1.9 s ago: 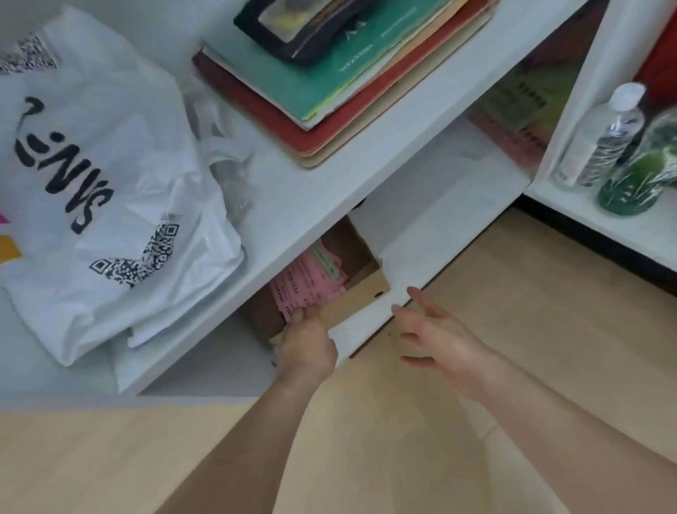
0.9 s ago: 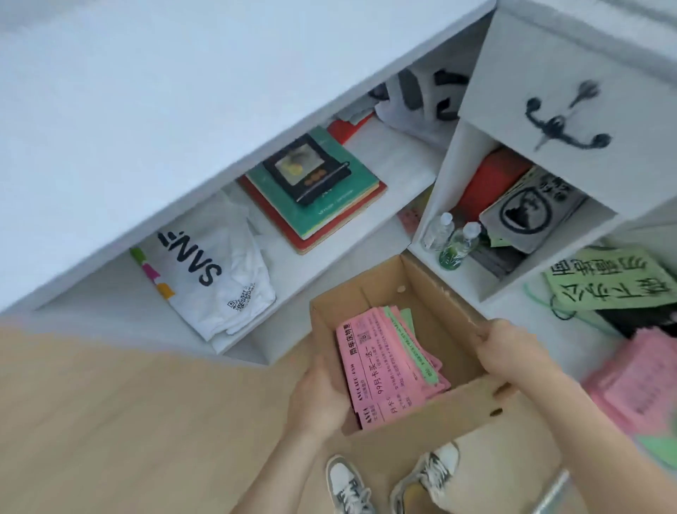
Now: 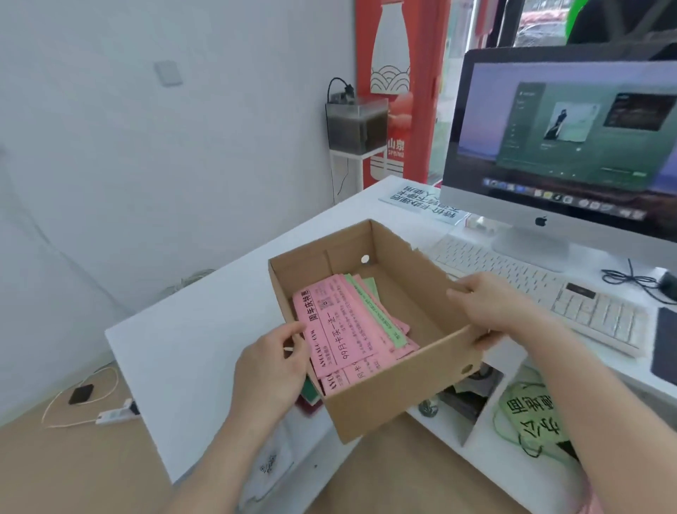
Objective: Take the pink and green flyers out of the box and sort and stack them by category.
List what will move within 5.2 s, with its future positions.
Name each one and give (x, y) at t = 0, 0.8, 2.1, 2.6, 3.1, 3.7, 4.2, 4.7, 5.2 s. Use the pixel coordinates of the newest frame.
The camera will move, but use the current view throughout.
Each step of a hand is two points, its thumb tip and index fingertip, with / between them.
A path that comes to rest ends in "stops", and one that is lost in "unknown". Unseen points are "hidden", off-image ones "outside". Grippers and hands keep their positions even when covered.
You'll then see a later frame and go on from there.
brown cardboard box: (378, 323) (349, 252) (366, 208) (366, 208) (366, 208) (366, 208) (366, 208) (366, 208) (366, 195)
stack of mixed pink and green flyers: (349, 329) (344, 260) (366, 223) (363, 226) (341, 153) (284, 295) (287, 295) (291, 292) (293, 277)
left hand: (300, 329)/(309, 315) (324, 271)/(321, 277) (357, 228)/(349, 217) (353, 227)/(346, 210) (320, 157)/(320, 153) (294, 304)/(281, 287) (309, 285)/(290, 295) (307, 309)/(301, 286) (324, 285)/(308, 268)
right hand: (448, 290)/(450, 306) (383, 247)/(395, 216) (367, 212)/(354, 199) (369, 218)/(359, 211) (354, 147)/(339, 125) (306, 271)/(303, 249) (306, 282)/(301, 271) (299, 278)/(273, 265) (343, 236)/(330, 228)

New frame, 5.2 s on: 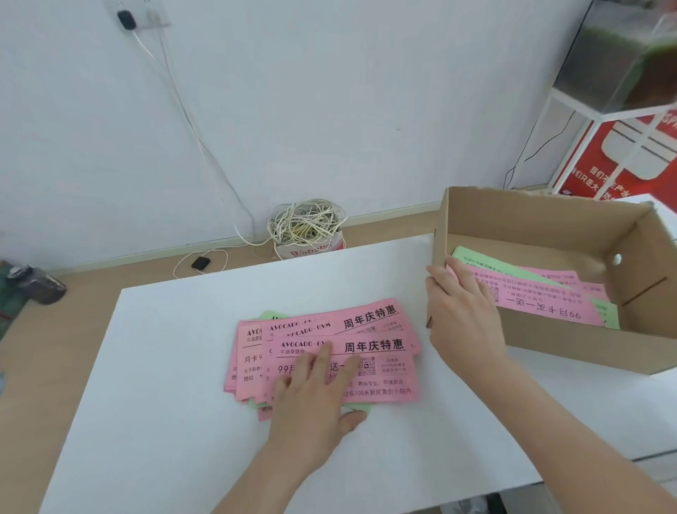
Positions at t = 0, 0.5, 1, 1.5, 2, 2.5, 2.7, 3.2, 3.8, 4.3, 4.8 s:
brown cardboard box: (555, 278) (478, 261) stops
stack of mixed pink and green flyers: (326, 358) (319, 357) (323, 358) (317, 357) (317, 359) (317, 361) (317, 358) (314, 366) (321, 359) stops
bunch of pink anniversary flyers: (341, 353) (324, 359) (329, 346) (323, 333) (320, 325) (300, 306) (280, 301) (230, 270) (243, 416) (162, 412) (141, 488)
bunch of pink back-to-school flyers: hidden hidden hidden hidden hidden hidden (322, 349) (307, 353) stops
left hand: (366, 405)/(361, 352) (308, 398)/(312, 401) (322, 389)/(337, 354) (300, 356)/(317, 309) (327, 391)/(321, 340) (295, 345)/(295, 333) (279, 340)/(274, 296) (195, 307)/(205, 270) (210, 441)/(191, 373) (115, 425)/(116, 394) outside/(70, 421)
right hand: (454, 326)/(439, 296) (392, 347)/(386, 326) (407, 354)/(402, 333) (409, 331)/(401, 322) (397, 367)/(385, 333) (378, 314)/(372, 301) (384, 349)/(375, 322) (376, 342)/(364, 323) (299, 394)/(274, 356) (199, 380)/(196, 352) (192, 419)/(190, 392)

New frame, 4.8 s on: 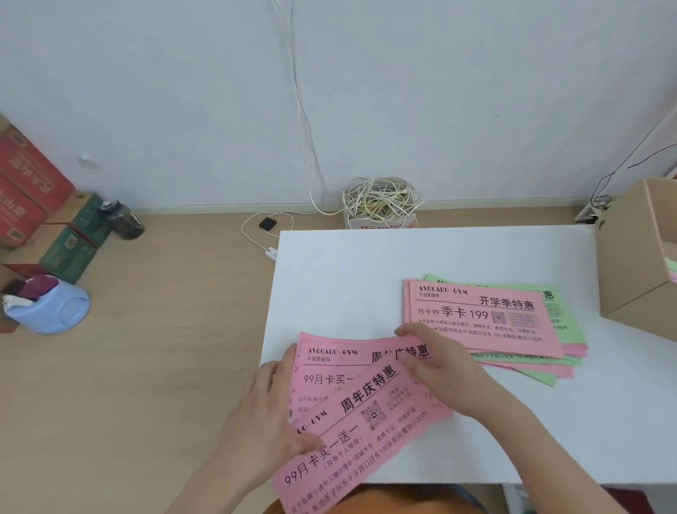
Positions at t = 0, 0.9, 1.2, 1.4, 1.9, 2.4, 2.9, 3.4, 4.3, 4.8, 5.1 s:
stack of mixed pink and green flyers: (492, 326) (492, 326) (492, 326) (492, 326) (492, 326) (492, 326) (492, 326) (492, 326) (475, 327) (483, 348) (490, 349)
bunch of pink anniversary flyers: (362, 408) (343, 303) (340, 321) (343, 321) (336, 336) (338, 280) (337, 272) (336, 256) stops
bunch of pink back-to-school flyers: (482, 318) (482, 318) (482, 318) (482, 318) (482, 318) (482, 318) (482, 318) (482, 318) (471, 317) (480, 344) (485, 351)
left hand: (331, 443)/(296, 337) (290, 318)/(269, 275) (278, 309)/(270, 272) (283, 306)/(286, 274) (287, 308)/(287, 279) (295, 284)/(285, 240) (298, 274)/(292, 255) (310, 276)/(300, 250) (466, 340)/(462, 294) (497, 381)/(466, 369) (510, 382)/(474, 347)
right hand: (399, 357)/(393, 332) (411, 304)/(399, 253) (405, 313)/(376, 290) (407, 314)/(374, 273) (385, 320)/(364, 298) (390, 294)/(376, 257) (386, 286)/(390, 235) (385, 256)/(379, 220) (517, 325)/(539, 290) (554, 344)/(538, 313) (548, 345)/(553, 350)

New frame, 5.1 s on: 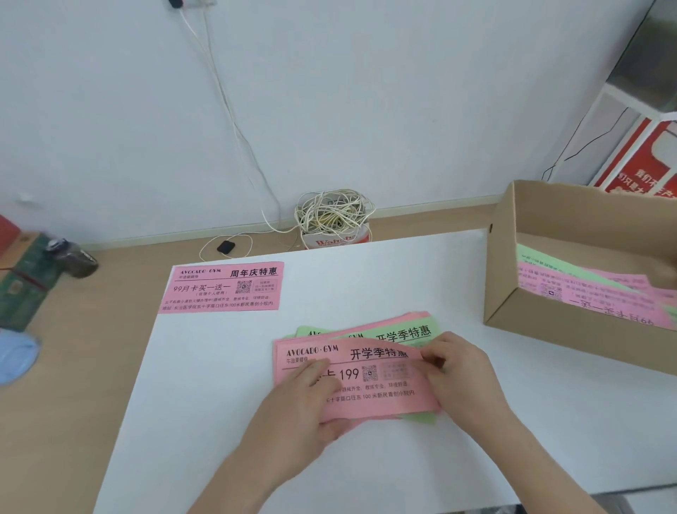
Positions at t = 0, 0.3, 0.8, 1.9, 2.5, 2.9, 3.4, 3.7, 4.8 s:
stack of mixed pink and green flyers: (362, 375) (358, 375) (364, 370) (362, 372) (360, 370) (396, 375) (430, 376) stops
bunch of pink back-to-school flyers: (358, 377) (353, 378) (354, 375) (352, 376) (358, 373) (395, 376) (288, 345) (216, 365) (217, 368)
left hand: (356, 415)/(345, 375) (365, 400)/(340, 318) (361, 414)/(338, 369) (353, 427)/(345, 375) (360, 409)/(339, 342) (411, 413)/(377, 340) (244, 366)/(243, 346) (179, 387)/(168, 377) (189, 376)/(183, 342)
right hand: (418, 365)/(414, 372) (418, 369)/(426, 376) (423, 343)/(412, 334) (419, 343)/(405, 315) (390, 406)/(379, 352) (458, 373)/(443, 384) (362, 335)/(350, 336) (284, 360)/(276, 358) (259, 328)/(271, 291)

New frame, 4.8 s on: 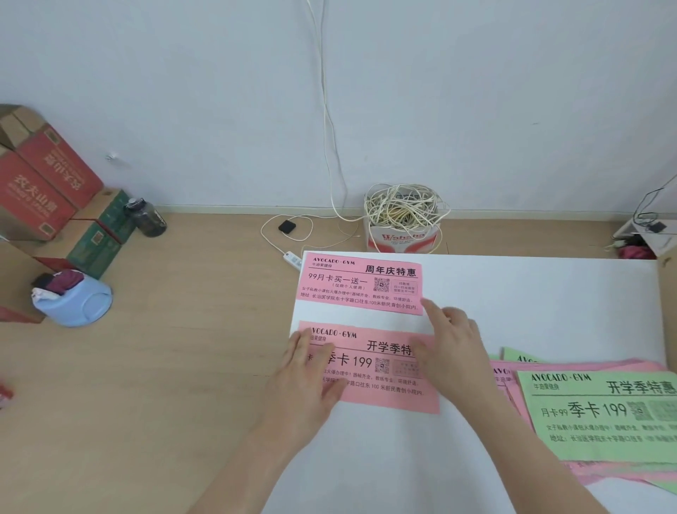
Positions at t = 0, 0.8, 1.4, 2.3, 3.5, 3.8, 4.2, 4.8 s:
stack of mixed pink and green flyers: (598, 422) (598, 422) (597, 416) (564, 414) (581, 425) (590, 431) (597, 428) (597, 428)
green back-to-school flyer: (605, 413) (605, 413) (617, 412) (567, 408) (567, 355) (578, 412) (564, 339) (537, 471)
pink semester-card flyer: hidden hidden hidden hidden (612, 430) (631, 451) (635, 432) (550, 318)
left hand: (344, 372)/(331, 334) (340, 367)/(326, 331) (353, 385)/(342, 354) (603, 470)/(558, 416) (546, 395)/(561, 414) (557, 462)/(570, 451) (542, 401)/(558, 409) (484, 471)/(506, 414)
right hand: (415, 334)/(424, 296) (398, 298)/(393, 278) (478, 415)/(482, 361) outside outside outside outside (623, 307)/(601, 304)

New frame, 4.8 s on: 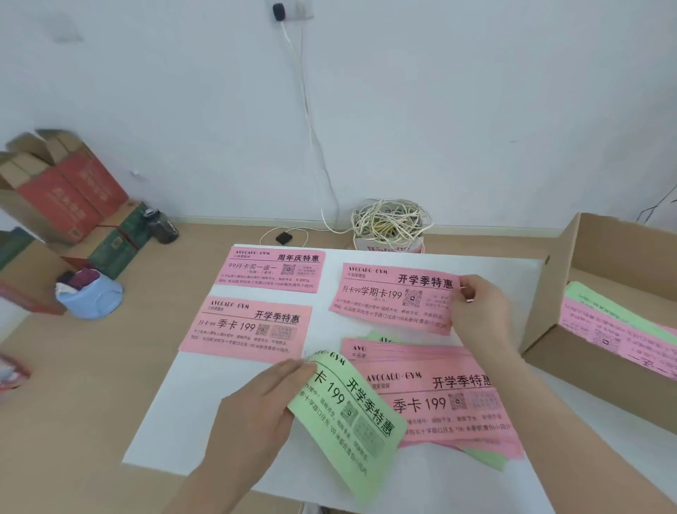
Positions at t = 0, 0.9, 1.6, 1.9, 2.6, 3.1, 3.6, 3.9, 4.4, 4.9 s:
stack of mixed pink and green flyers: (434, 401) (434, 401) (434, 401) (434, 401) (434, 401) (434, 401) (434, 401) (415, 393) (448, 398) (460, 412)
green back-to-school flyer: (344, 419) (172, 443) (161, 397) (201, 360) (340, 316) (395, 280) (389, 280) stops
pink semester-card flyer: (397, 298) (245, 332) (244, 323) stops
pink season-card flyer: (436, 404) (436, 404) (436, 404) (436, 404) (436, 404) (436, 404) (436, 404) (424, 400) (458, 407) (475, 387)
left hand: (282, 406)/(315, 365) (146, 425)/(146, 392) (136, 373)/(152, 336) (147, 349)/(157, 309) (275, 303)/(278, 288) (349, 284)/(340, 254) (396, 319)/(396, 279) (397, 436)/(414, 350) (427, 450)/(436, 411) (410, 379)/(420, 385)
right hand: (460, 290)/(445, 288) (302, 319)/(295, 317) (230, 326)/(230, 327) (227, 370)/(235, 369) (384, 323)/(384, 288) (441, 278)/(440, 255) (414, 327)/(429, 260) (445, 431)/(439, 333) (498, 454)/(519, 376) (540, 437)/(560, 393)

